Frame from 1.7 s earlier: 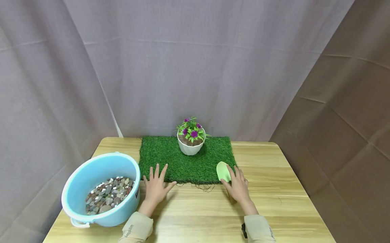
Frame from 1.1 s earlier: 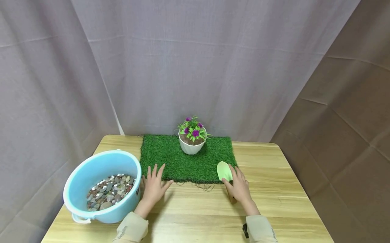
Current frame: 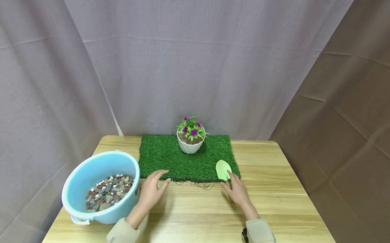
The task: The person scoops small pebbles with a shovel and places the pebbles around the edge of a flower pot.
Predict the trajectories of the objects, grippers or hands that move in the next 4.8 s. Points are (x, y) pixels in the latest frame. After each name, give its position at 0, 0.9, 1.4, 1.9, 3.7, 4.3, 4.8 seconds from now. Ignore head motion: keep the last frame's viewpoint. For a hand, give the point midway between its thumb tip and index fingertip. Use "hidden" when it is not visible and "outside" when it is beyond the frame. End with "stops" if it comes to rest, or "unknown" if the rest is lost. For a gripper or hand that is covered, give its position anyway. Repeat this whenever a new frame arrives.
light blue plastic bucket: (102, 188) (102, 188) (102, 188) (102, 188) (104, 188) (115, 188) (125, 188)
left hand: (177, 174) (153, 168) (119, 164) (97, 164) (79, 171) unknown

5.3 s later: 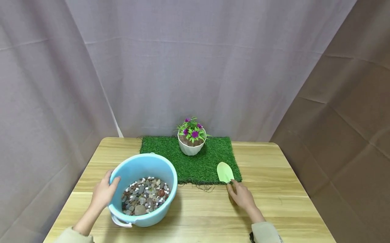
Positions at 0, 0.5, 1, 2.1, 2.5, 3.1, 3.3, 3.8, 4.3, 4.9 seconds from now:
light blue plastic bucket: (143, 190) (161, 190) (172, 190) (194, 191) stops
light green shovel with wooden handle: (226, 175) (226, 175) (226, 175) (226, 175) (227, 174) (228, 175) (228, 175) (229, 172) (227, 155) (213, 157)
left hand: (125, 172) (142, 171) (154, 169) (174, 172) (171, 173) stops
right hand: (236, 181) (236, 181) (237, 181) (240, 185) (239, 187) (237, 185) (237, 185) (241, 179) (242, 164) (233, 163)

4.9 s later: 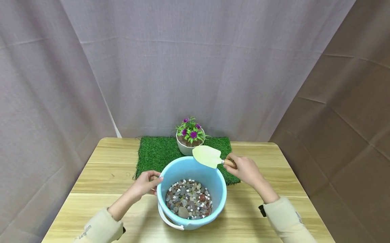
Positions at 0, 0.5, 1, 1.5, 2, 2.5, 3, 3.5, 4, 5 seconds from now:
light green shovel with wooden handle: (211, 158) (203, 175) (197, 183) (196, 189) (193, 191) (189, 190) (189, 189) (189, 190) (186, 194) (185, 195)
right hand: (232, 164) (225, 175) (218, 182) (218, 185) (215, 186) (210, 185) (210, 183) (207, 185) (206, 186) (203, 191)

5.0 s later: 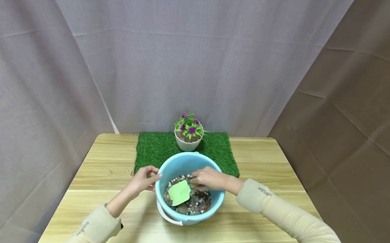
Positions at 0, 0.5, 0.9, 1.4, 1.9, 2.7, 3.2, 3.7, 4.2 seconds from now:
light green shovel with wooden handle: (183, 190) (184, 190) (184, 186) (186, 179) (192, 168) (202, 153) (211, 149) (212, 149) (209, 145)
scoop of small pebbles: hidden (167, 198) (167, 195) (170, 186) (176, 173) (188, 153) (196, 146) (198, 147) (197, 142)
right hand: (202, 186) (201, 184) (202, 179) (206, 173) (212, 166) (222, 153) (229, 150) (229, 151) (226, 147)

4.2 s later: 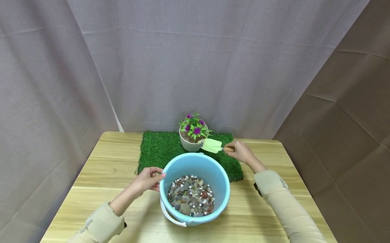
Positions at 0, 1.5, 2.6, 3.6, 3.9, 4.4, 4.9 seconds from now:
light green shovel with wooden handle: (214, 146) (212, 138) (212, 141) (210, 150) (206, 156) (200, 168) (197, 178)
right hand: (231, 149) (229, 142) (228, 144) (229, 153) (227, 157) (220, 167) (218, 177)

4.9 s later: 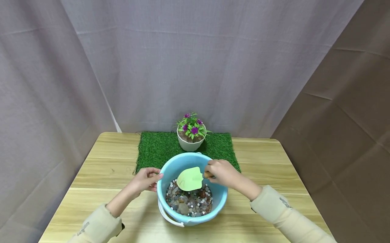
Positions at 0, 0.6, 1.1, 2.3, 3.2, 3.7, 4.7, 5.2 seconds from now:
light green shovel with wooden handle: (194, 178) (195, 186) (191, 187) (185, 189) (186, 185) (189, 178) (196, 165) (200, 158)
scoop of small pebbles: hidden hidden hidden (171, 196) (172, 190) (175, 183) (181, 167) (185, 159)
right hand: (215, 176) (214, 181) (209, 181) (202, 184) (207, 179) (211, 173) (217, 162) (221, 157)

